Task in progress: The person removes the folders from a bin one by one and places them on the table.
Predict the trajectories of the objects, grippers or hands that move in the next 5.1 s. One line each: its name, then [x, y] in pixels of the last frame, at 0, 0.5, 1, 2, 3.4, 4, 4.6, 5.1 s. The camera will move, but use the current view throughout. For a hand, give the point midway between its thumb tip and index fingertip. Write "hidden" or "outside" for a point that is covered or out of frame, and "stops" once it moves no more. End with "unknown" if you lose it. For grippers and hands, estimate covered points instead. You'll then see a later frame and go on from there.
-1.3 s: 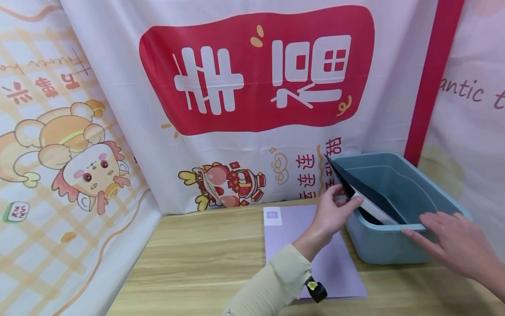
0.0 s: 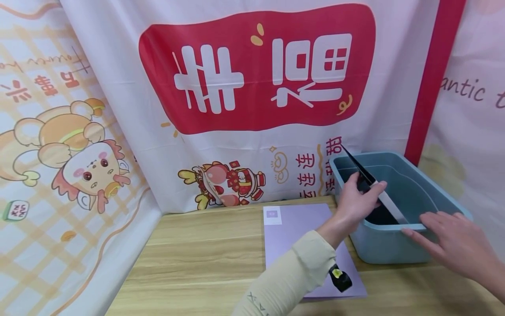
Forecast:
black folder with white spine label: [376, 188] [375, 185] [373, 185] [363, 181] [350, 180] [343, 176] [337, 175] [331, 175]
left hand: [369, 175] [369, 173] [363, 173] [339, 170] [316, 171] [303, 167] [292, 167] [285, 165]

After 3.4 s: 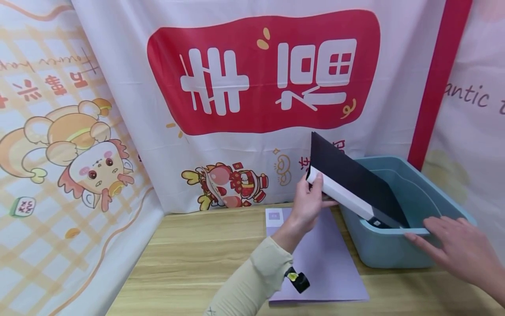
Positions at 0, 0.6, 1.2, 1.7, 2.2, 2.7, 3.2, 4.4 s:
black folder with white spine label: [353, 183] [347, 179] [341, 178] [335, 177] [332, 178] [329, 178] [326, 178] [311, 176]
left hand: [320, 173] [307, 170] [296, 169] [289, 167] [283, 168] [278, 168] [273, 168] [256, 167]

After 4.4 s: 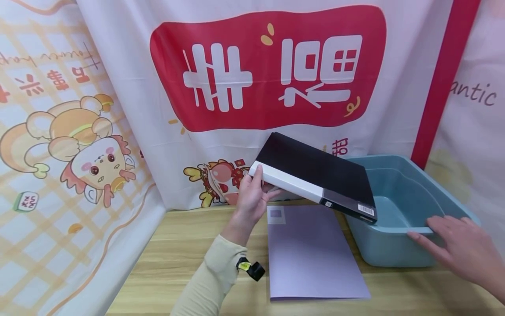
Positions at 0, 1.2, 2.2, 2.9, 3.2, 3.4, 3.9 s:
black folder with white spine label: [314, 174] [295, 183] [265, 198] [243, 218] [238, 227] [236, 233] [234, 242]
left hand: [259, 165] [233, 171] [208, 179] [187, 197] [184, 203] [184, 206] [185, 212]

